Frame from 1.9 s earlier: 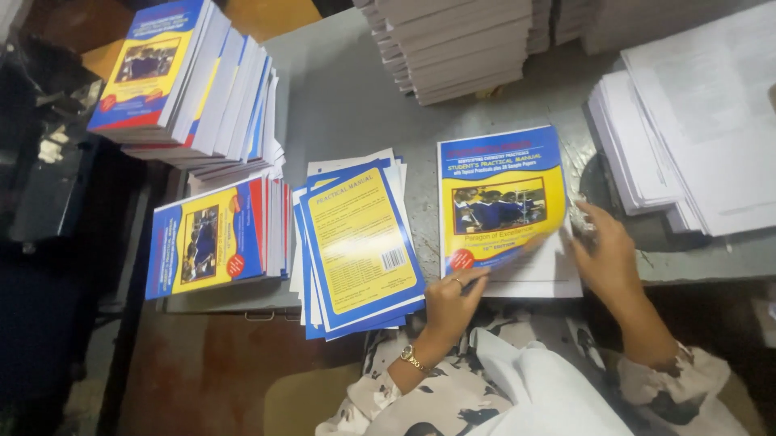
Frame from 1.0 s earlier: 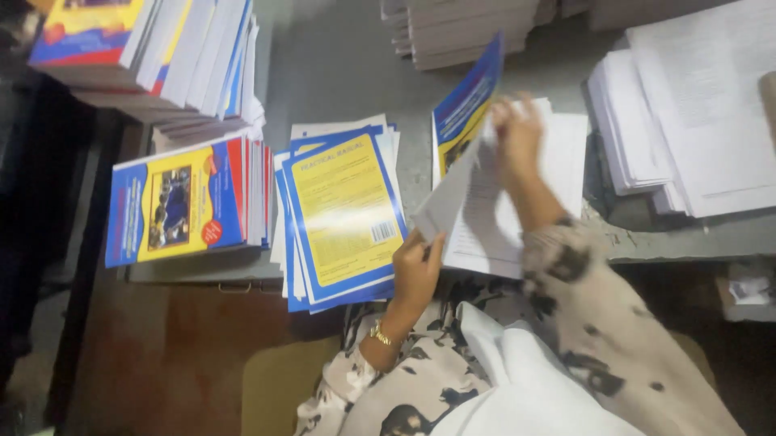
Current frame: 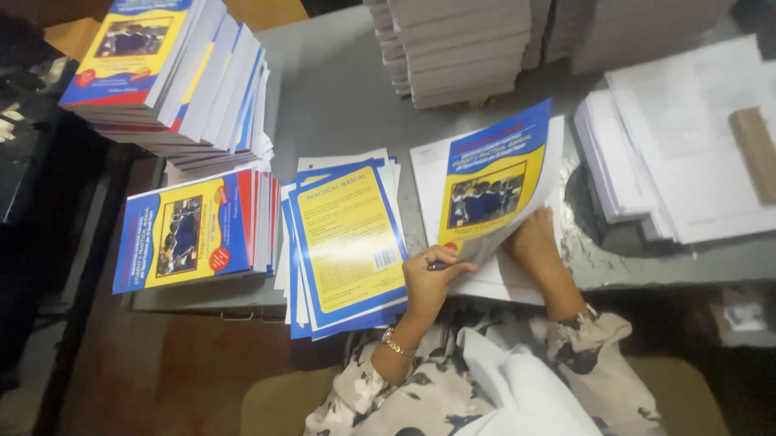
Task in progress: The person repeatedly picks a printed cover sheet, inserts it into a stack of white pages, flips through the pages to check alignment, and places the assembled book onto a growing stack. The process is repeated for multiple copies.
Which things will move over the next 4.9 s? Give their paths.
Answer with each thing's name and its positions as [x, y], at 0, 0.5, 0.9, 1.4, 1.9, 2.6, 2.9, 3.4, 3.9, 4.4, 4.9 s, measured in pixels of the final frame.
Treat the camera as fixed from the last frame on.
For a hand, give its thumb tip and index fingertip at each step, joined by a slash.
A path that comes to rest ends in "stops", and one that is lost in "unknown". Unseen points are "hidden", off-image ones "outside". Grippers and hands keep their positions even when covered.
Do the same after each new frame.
blue and yellow front cover with photo: [495, 184] [474, 177] [425, 196] [391, 184] [389, 211] [397, 222] [398, 223] [397, 226] [391, 228] [391, 235] [377, 240]
block of white printed pages: [503, 260] [507, 226] [504, 214] [495, 219] [500, 221] [507, 216] [507, 215] [506, 212] [505, 213] stops
left hand: [473, 262]/[459, 261] [440, 255]/[434, 258] [414, 268]/[392, 257] [366, 222]/[341, 209] [348, 208]/[343, 222] [354, 231]/[354, 249] [354, 235]/[354, 253] [356, 242]/[354, 266] [355, 249]/[350, 272] [356, 260]/[353, 278] [342, 266]/[341, 290]
right hand: [503, 244]/[510, 216] [588, 203]/[591, 179] [453, 152]/[464, 136] [443, 169]/[443, 149] [445, 172]/[450, 151] [443, 173]/[450, 150] [444, 173]/[451, 150] [451, 174]/[450, 150] stops

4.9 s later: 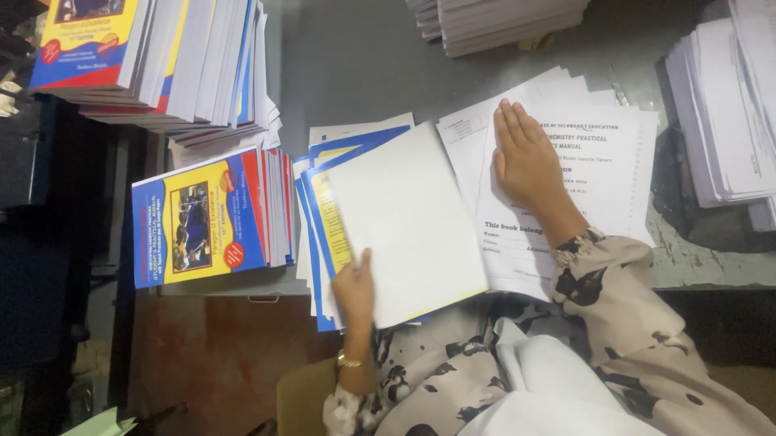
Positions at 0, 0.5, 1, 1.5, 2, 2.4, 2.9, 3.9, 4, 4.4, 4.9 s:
blue and yellow front cover with photo: [406, 224] [403, 231] [399, 221] [367, 239] [376, 227] [365, 226] stops
block of white printed pages: [559, 200] [560, 203] [559, 196] [554, 202] [559, 209] [556, 205] [544, 198] [563, 248] [553, 241] [604, 141] [631, 166]
yellow back cover with blue border: hidden hidden hidden hidden hidden hidden hidden hidden hidden [601, 255] [617, 224]
left hand: [368, 255]/[368, 280] [380, 274]/[362, 269] [369, 280]/[355, 281] [343, 298]/[332, 298] [331, 277]/[315, 273] [414, 259]/[402, 236] [488, 178]/[455, 159] [487, 178]/[460, 180] [468, 169]/[463, 192] [452, 229]/[472, 205] [491, 217]/[484, 189]
right hand: [497, 149]/[494, 115] [502, 148]/[504, 120] [491, 206]/[511, 168] [493, 209]/[515, 165] [501, 260]/[503, 208] [627, 248]/[659, 220] [593, 187]/[624, 154] [599, 333]/[578, 307] [640, 318]/[627, 295] [769, 248]/[754, 234] [724, 232]/[745, 217]

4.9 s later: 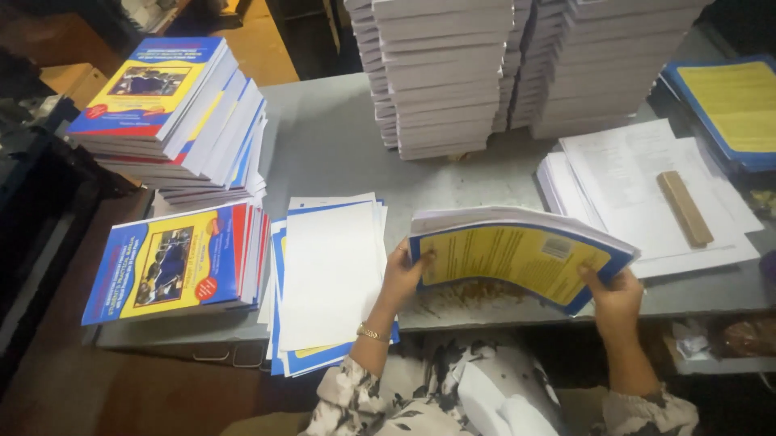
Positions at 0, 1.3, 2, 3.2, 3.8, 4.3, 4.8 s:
block of white printed pages: [521, 220] [508, 246] [500, 228] hidden hidden hidden [439, 318]
yellow back cover with blue border: [519, 260] [507, 265] [498, 257] [458, 250] [461, 251] [458, 249] [458, 242]
left hand: [435, 253]/[430, 235] [438, 258]/[411, 225] [411, 258]/[403, 238] [424, 200]/[426, 196] [427, 196]/[427, 189] [398, 219]/[398, 210] [412, 285]/[408, 262]
right hand: [582, 266]/[593, 259] [573, 267]/[581, 244] [560, 280]/[568, 269] [471, 325]/[466, 293] [476, 329]/[467, 293] [477, 325]/[466, 302] [487, 315]/[469, 298]

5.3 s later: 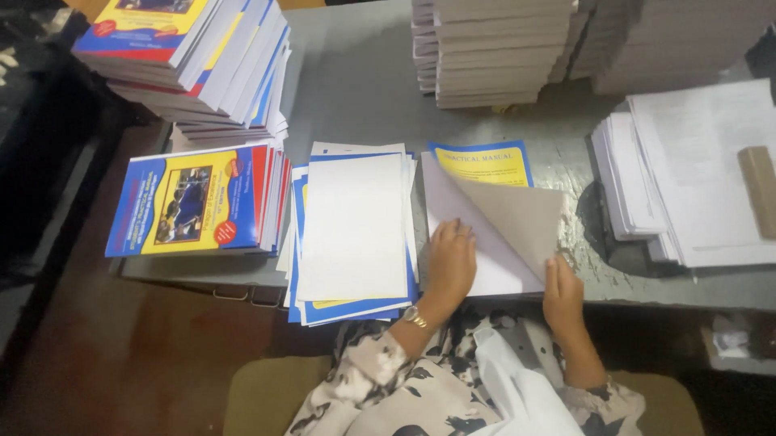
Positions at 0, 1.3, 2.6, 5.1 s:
block of white printed pages: [479, 254] [493, 218] [535, 261] [522, 233]
yellow back cover with blue border: [500, 208] [368, 238] [350, 235] [350, 235]
left hand: [470, 240]/[469, 225] [337, 268]/[332, 254] [421, 217]/[441, 210] [436, 248]/[439, 232]
right hand: [554, 261]/[544, 269] [432, 312]/[398, 282] [659, 220]/[646, 235] unknown

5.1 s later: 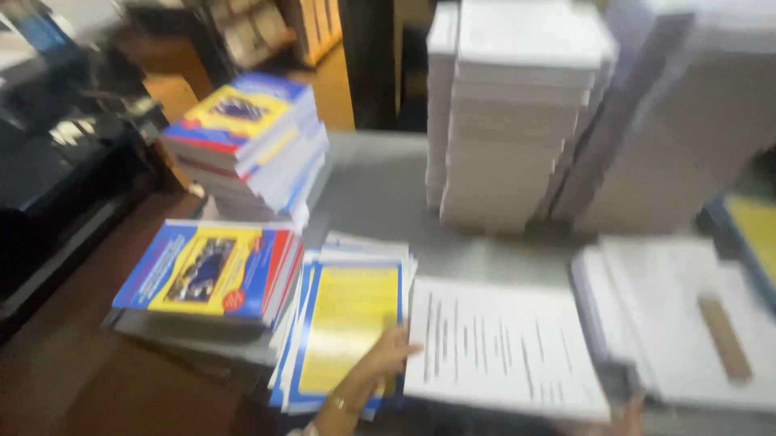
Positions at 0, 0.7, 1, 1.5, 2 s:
block of white printed pages: [503, 345] [465, 343] [491, 278] outside [530, 13]
left hand: [422, 348]/[426, 334] [388, 358]/[389, 337] [368, 318]/[370, 289] [380, 318]/[386, 311] [378, 316]/[387, 315]

